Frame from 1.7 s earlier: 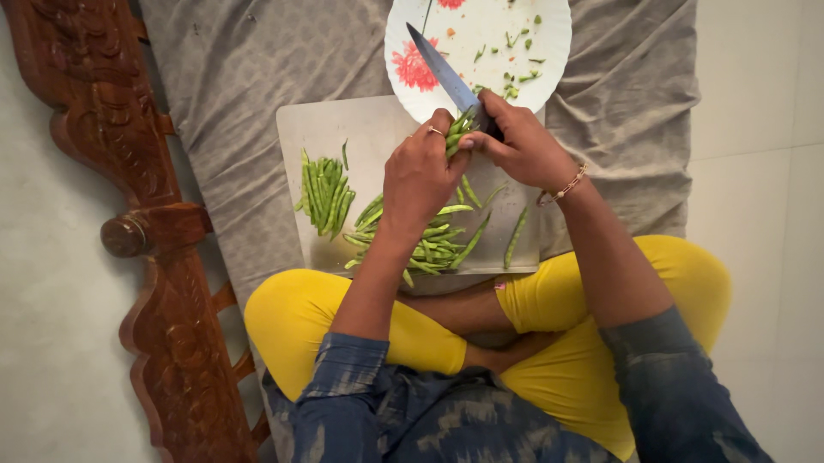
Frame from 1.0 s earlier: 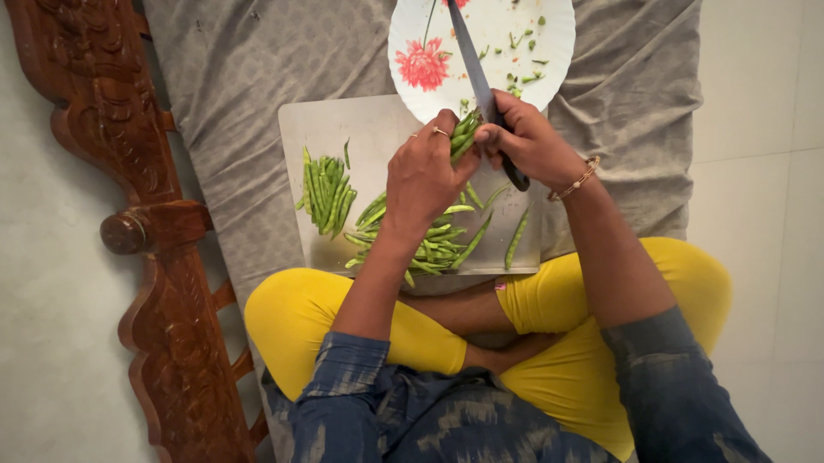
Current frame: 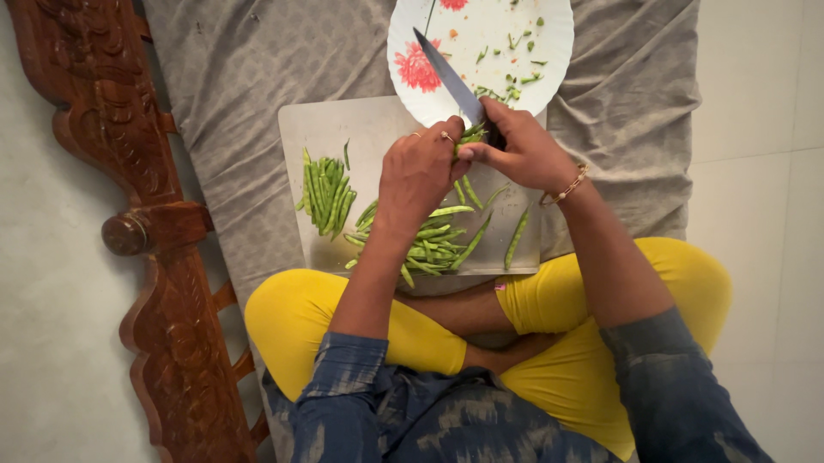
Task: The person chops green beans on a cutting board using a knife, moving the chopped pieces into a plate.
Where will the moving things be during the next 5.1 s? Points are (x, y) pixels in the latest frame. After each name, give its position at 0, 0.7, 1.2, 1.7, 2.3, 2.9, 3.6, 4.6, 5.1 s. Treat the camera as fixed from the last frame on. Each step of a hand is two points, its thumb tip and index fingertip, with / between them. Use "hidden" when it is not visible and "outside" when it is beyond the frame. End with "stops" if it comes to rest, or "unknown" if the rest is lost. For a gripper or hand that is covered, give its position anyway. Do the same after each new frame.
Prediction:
kitchen knife with black handle: (469, 103) (460, 105) (497, 93) (498, 110) (504, 112) (511, 62) (472, 116) (445, 133) (435, 144)
bunch of green beans: (469, 140) (451, 135) (482, 102) (480, 83) (483, 79) (436, 79) (455, 128) (432, 155) (430, 162)
left hand: (470, 154)/(454, 139) (455, 142)/(447, 119) (466, 92)/(463, 93) (457, 54)/(452, 60) (466, 46)/(459, 40) (414, 73)/(408, 71) (442, 113)/(438, 111) (430, 157)/(417, 155) (422, 159)/(415, 148)
right hand: (460, 155)/(470, 116) (458, 126)/(470, 130) (499, 84)/(500, 120) (499, 85)/(509, 133) (509, 87)/(513, 139) (490, 87)/(509, 74) (475, 132)/(487, 143) (432, 169)/(450, 158) (430, 166)/(455, 154)

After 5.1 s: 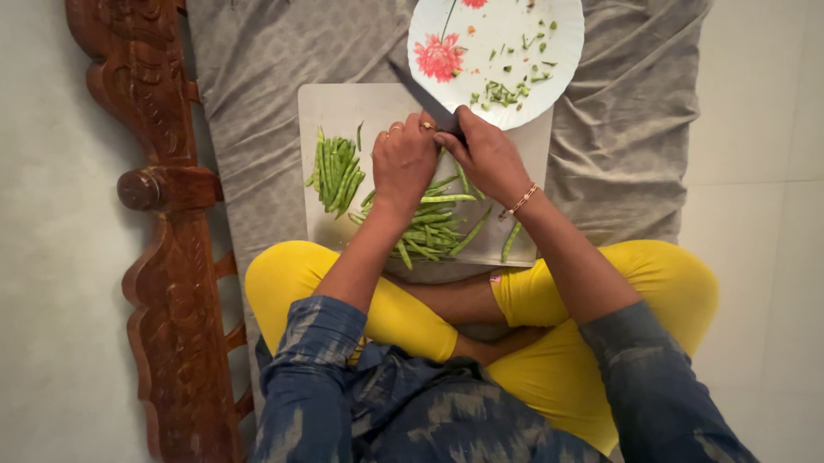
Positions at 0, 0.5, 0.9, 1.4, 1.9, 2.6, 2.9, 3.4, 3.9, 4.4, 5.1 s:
kitchen knife with black handle: (444, 116) (458, 115) (454, 126) (434, 130) (454, 112) (434, 116) (471, 75) (523, 76) (526, 162) (517, 240) (471, 287)
bunch of green beans: (438, 136) (442, 128) (441, 131) (406, 96) (431, 120) (427, 127) (337, 98) (333, 150) (342, 173) hidden hidden
left hand: (430, 133)/(424, 122) (434, 130)/(427, 119) (431, 131)/(425, 113) (391, 111)/(387, 105) (421, 120)/(411, 109) (413, 117)/(406, 115) (327, 102)/(320, 95) (329, 157)/(315, 146) (350, 187)/(323, 171) (427, 270)/(418, 241) (418, 237)/(425, 222)
right hand: (438, 137)/(463, 129) (439, 133)/(472, 120) (439, 132)/(469, 130) (434, 138)/(453, 159) (433, 135)/(468, 127) (436, 125)/(446, 147) (469, 100)/(480, 100) (517, 105)/(529, 71) (521, 191)/(536, 164) (511, 248)/(530, 234) (488, 299)/(493, 286)

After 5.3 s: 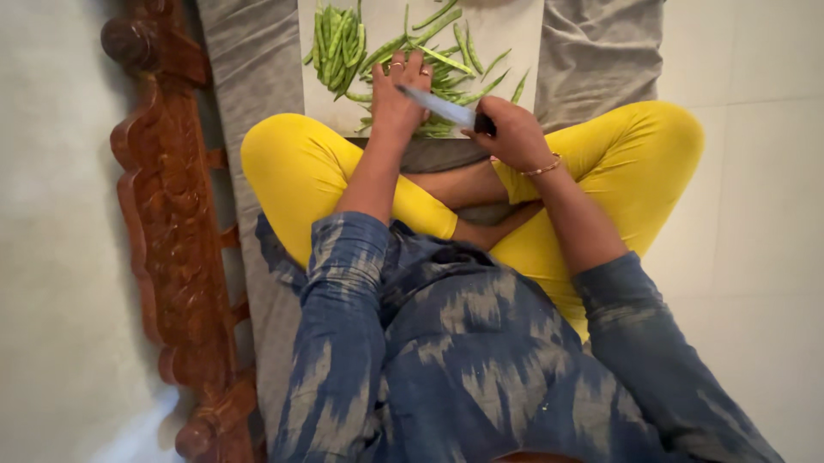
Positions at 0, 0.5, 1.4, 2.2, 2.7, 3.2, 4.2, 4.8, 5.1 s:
kitchen knife with black handle: (463, 117) (531, 64) (530, 46) (537, 45) (540, 44) (550, 41) (517, 49) (505, 55) (497, 58)
bunch of green beans: hidden (448, 74) (485, 67) (490, 72) (487, 71) (486, 75) (481, 72) (477, 71) (471, 63)
left hand: (419, 105)/(425, 69) (431, 83)/(436, 61) (478, 84)/(476, 54) (484, 84)/(477, 56) (486, 85)/(475, 56) (484, 88)/(473, 60) (480, 85)/(468, 57) (479, 86)/(472, 58) (456, 62)/(466, 37)
right hand: (466, 134)/(484, 117) (508, 84)/(525, 88) (521, 71)/(515, 69) (511, 76)/(518, 64) (516, 76)/(520, 61) (521, 71)/(529, 49) (504, 73)/(511, 75) (500, 75)/(508, 89) (499, 73)/(497, 98)

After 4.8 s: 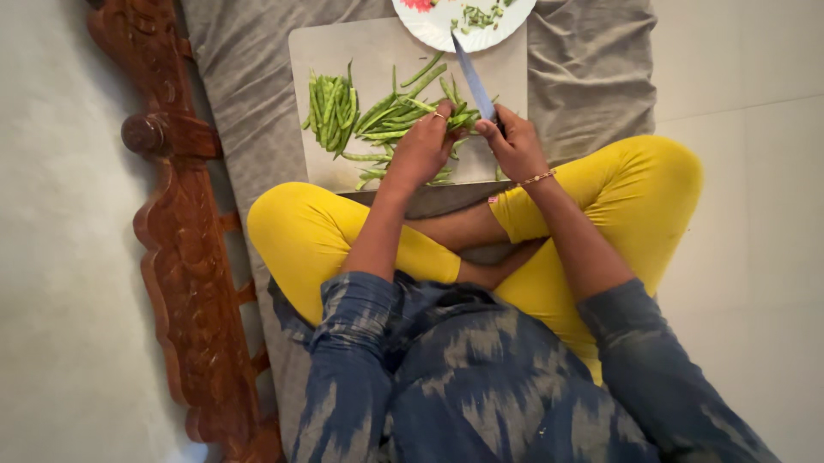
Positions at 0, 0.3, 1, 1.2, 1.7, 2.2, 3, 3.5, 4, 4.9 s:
kitchen knife with black handle: (483, 103) (476, 106) (491, 107) (486, 105) (467, 113) outside (477, 94) (485, 124) (487, 91) outside
bunch of green beans: (458, 120) (450, 115) (458, 103) (464, 111) (427, 89) (425, 78) (460, 122) (473, 148) (396, 80) (412, 23)
left hand: (462, 133)/(452, 108) (436, 115)/(442, 93) (452, 122)/(445, 92) (463, 125)/(461, 96) (417, 94)/(419, 81) (437, 85)/(429, 73) (472, 136)/(470, 120) (472, 165)/(472, 132) (394, 96)/(389, 59) (409, 39)/(399, 9)
right hand: (480, 122)/(490, 132) (479, 120)/(481, 141) (494, 108)/(496, 138) (491, 111)/(494, 140) (477, 115)/(484, 150) outside (483, 116)/(478, 124) (491, 130)/(491, 154) (489, 96)/(488, 120) (423, 20)/(432, 25)

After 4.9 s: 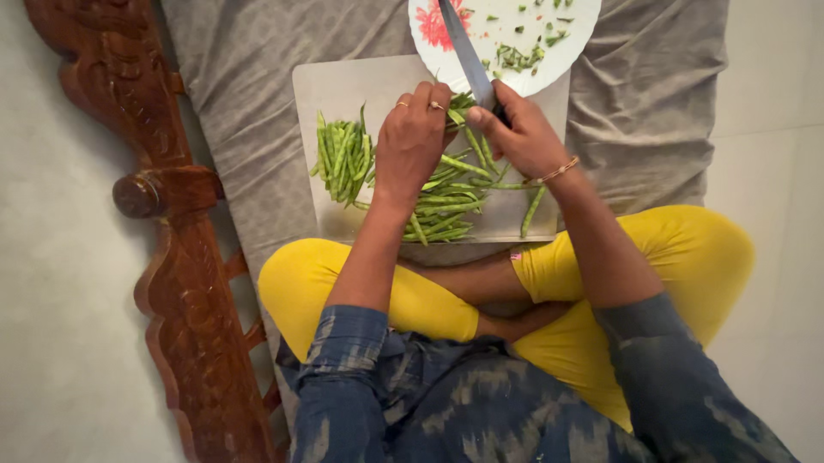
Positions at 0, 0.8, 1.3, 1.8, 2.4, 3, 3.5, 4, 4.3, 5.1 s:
kitchen knife with black handle: (480, 85) (480, 86) (470, 88) (461, 97) (537, 27) (478, 86) (471, 93) (462, 95) stops
bunch of green beans: (456, 109) (455, 115) (452, 114) (449, 118) (441, 105) (453, 117) (452, 117) (450, 121) (455, 124) (456, 127)
left hand: (450, 123)/(442, 97) (442, 126)/(441, 101) (441, 125)/(438, 102) (439, 123)/(438, 103) (421, 107)/(425, 89) (438, 120)/(439, 102) (434, 118)/(438, 106) (434, 119)/(436, 101) (440, 120)/(441, 103) (446, 116)/(444, 108)
right hand: (469, 113)/(477, 108) (477, 109)/(472, 110) (462, 125)/(462, 109) (466, 119)/(464, 134) (520, 45)/(547, 47) (465, 116)/(495, 102) (459, 118)/(487, 108) (455, 114)/(483, 109) (458, 113)/(483, 112) (465, 110)/(467, 134)

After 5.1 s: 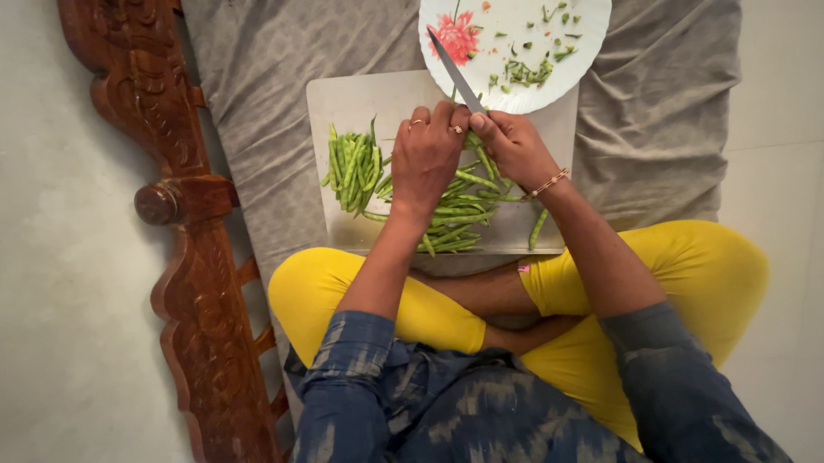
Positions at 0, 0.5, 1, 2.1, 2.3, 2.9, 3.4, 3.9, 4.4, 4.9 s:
kitchen knife with black handle: (475, 108) (475, 122) (531, 61) (470, 123) (477, 118) (485, 105) (475, 110) (526, 67) (461, 130) (447, 131)
bunch of green beans: (467, 135) (464, 138) (457, 127) (457, 128) (463, 135) (444, 118) (454, 127) (411, 96) (437, 103) (417, 94)
left hand: (458, 124)/(456, 116) (448, 128)/(452, 118) (444, 123)/(450, 110) (448, 135)/(451, 113) (450, 137)/(452, 125) (456, 117)/(452, 104) (468, 133)/(463, 102) (428, 96)/(426, 92) (457, 104)/(454, 99) (445, 105)/(441, 108)
right hand: (477, 118)/(478, 142) (477, 128)/(483, 152) (507, 84)/(536, 75) (466, 143)/(496, 131) (476, 134)/(502, 127) (483, 119)/(498, 122) (474, 124)/(476, 141) (503, 87)/(531, 96) (451, 148)/(483, 135) (456, 139)/(466, 147)

